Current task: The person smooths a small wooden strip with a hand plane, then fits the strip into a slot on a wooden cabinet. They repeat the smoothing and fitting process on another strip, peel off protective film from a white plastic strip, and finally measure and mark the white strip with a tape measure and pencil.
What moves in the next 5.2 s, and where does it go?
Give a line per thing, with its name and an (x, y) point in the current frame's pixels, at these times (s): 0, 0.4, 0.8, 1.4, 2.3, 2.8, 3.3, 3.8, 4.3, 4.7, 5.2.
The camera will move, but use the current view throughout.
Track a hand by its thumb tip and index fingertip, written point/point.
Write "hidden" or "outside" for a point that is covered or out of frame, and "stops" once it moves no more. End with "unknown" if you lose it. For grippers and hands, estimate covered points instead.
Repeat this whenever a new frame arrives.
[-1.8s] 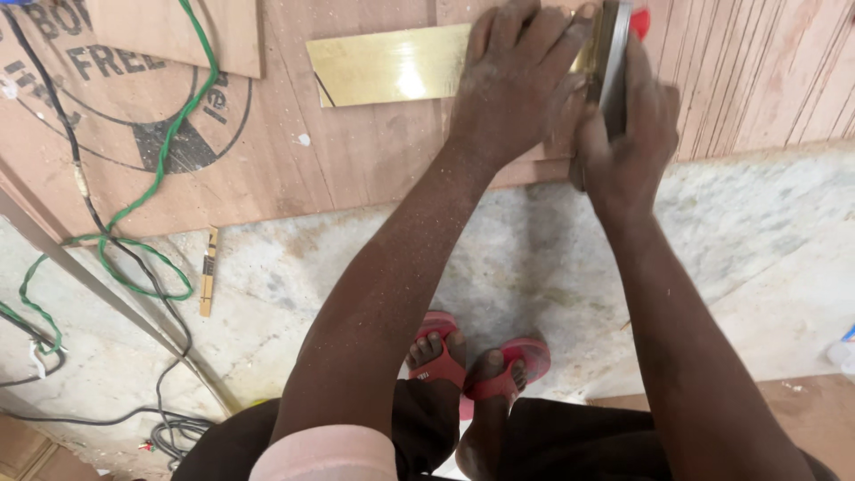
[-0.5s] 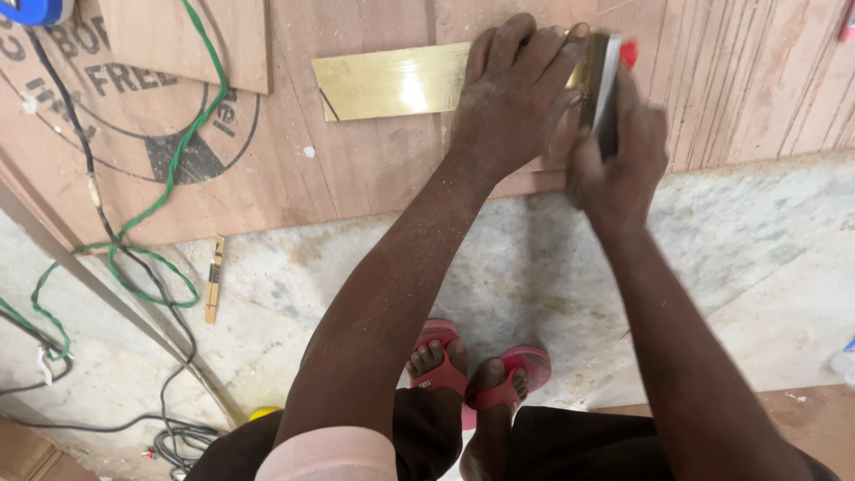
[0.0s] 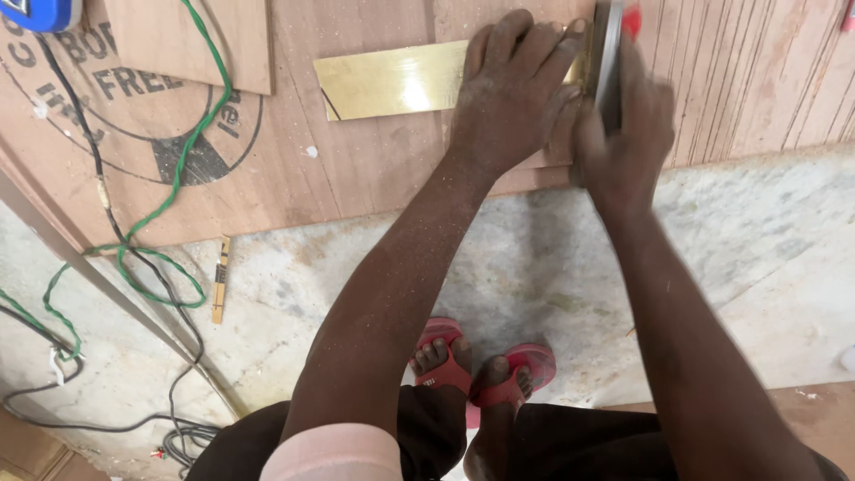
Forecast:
metal hand plane with red knob: (601, 87) (595, 113) (610, 75) (611, 71) (603, 92) (597, 114) (596, 117) (593, 122) (598, 110) (596, 118) (604, 85)
right hand: (596, 105)/(628, 42) (592, 119)/(621, 58) (598, 98)/(633, 36) (603, 101)/(633, 39) (602, 117)/(634, 49) (598, 127)/(629, 59) (592, 135)/(624, 66) (590, 138)/(620, 75) (595, 125)/(626, 67) (597, 126)/(626, 66) (603, 109)/(635, 41)

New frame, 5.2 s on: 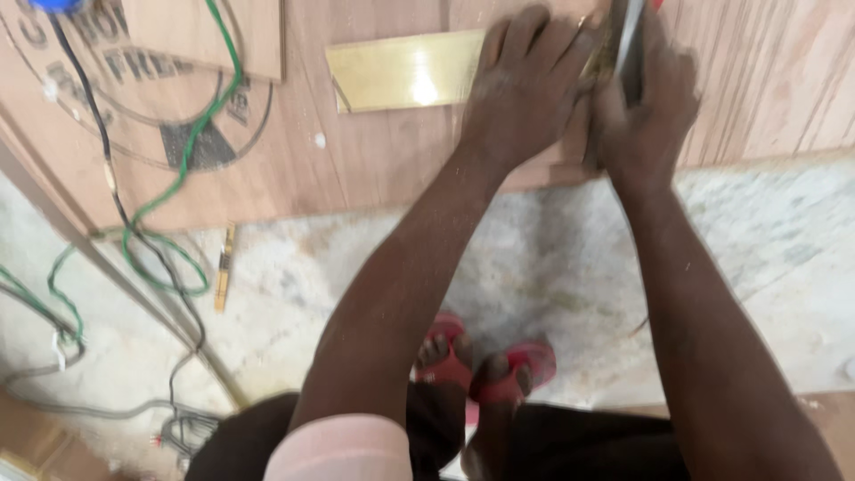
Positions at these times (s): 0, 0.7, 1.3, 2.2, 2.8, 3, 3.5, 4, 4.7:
gold strip with white back: (465, 68) (469, 71) (469, 73) (473, 59) (468, 70) (470, 70) (633, 243) outside hidden
metal hand plane with red knob: (621, 77) (615, 106) (620, 87) (630, 60) (691, 13) (717, 46) stops
left hand: (594, 79)/(598, 22) (592, 84)/(597, 27) (590, 83)/(597, 24) (592, 77)/(603, 22) (596, 87)/(591, 14) (599, 93)/(595, 14) (786, 184)/(786, 138) unknown
right hand: (619, 102)/(655, 32) (609, 112)/(645, 50) (613, 101)/(652, 37) (622, 86)/(660, 23) (687, 23)/outside (682, 96)/(772, 20) outside outside outside

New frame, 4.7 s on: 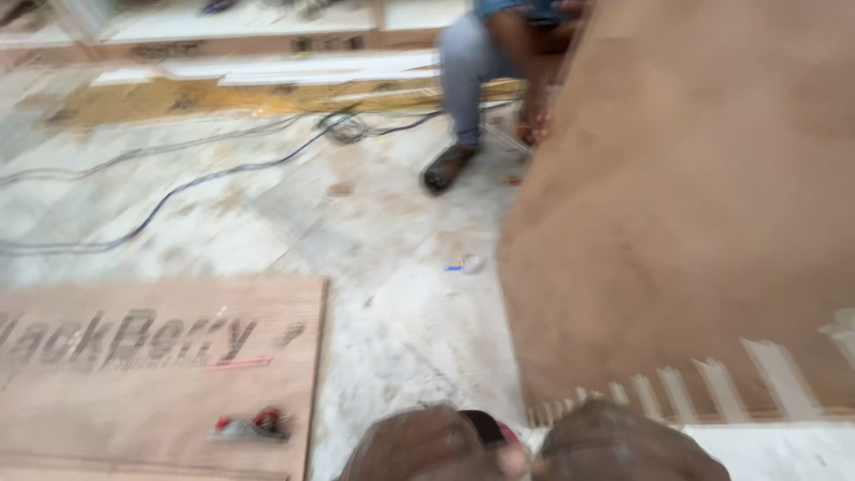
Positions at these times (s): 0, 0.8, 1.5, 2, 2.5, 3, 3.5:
left hand: (502, 441)/(494, 398) outside outside outside outside outside outside
right hand: (573, 480)/(556, 445) outside outside outside outside outside outside

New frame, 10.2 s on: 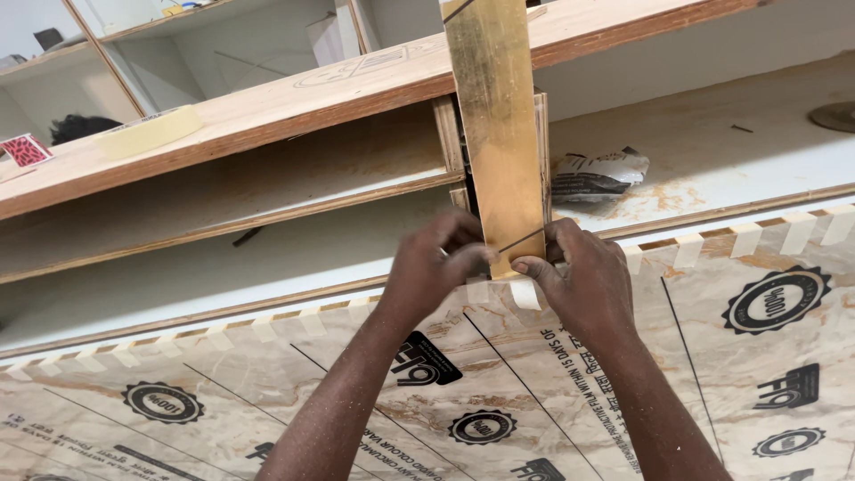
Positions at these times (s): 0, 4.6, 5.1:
gold strip with white back: (500, 127) hidden (524, 260)

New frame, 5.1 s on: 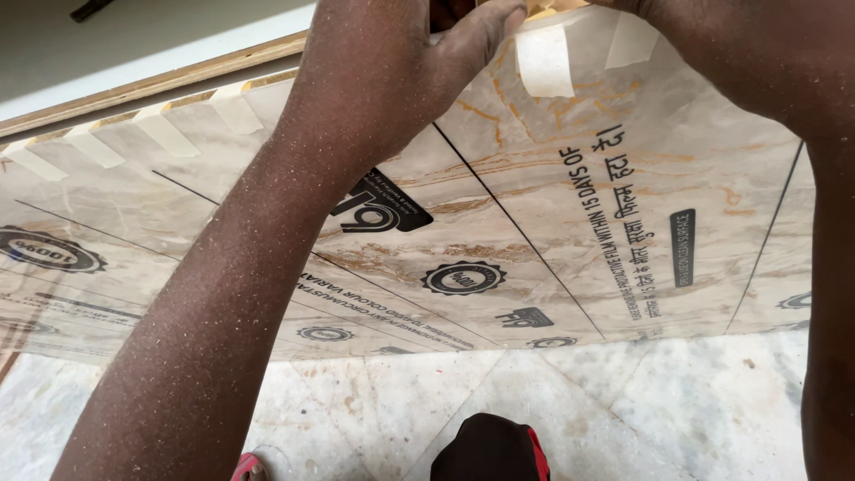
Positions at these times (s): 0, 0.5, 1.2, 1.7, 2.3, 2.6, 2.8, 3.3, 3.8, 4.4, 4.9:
gold strip with white back: (550, 5) outside outside hidden outside outside outside outside outside outside outside
left hand: (509, 16)/(476, 25) (511, 12)/outside (523, 23)/outside (304, 216)/(272, 160) outside outside outside outside outside outside/(9, 384) outside/(5, 426)

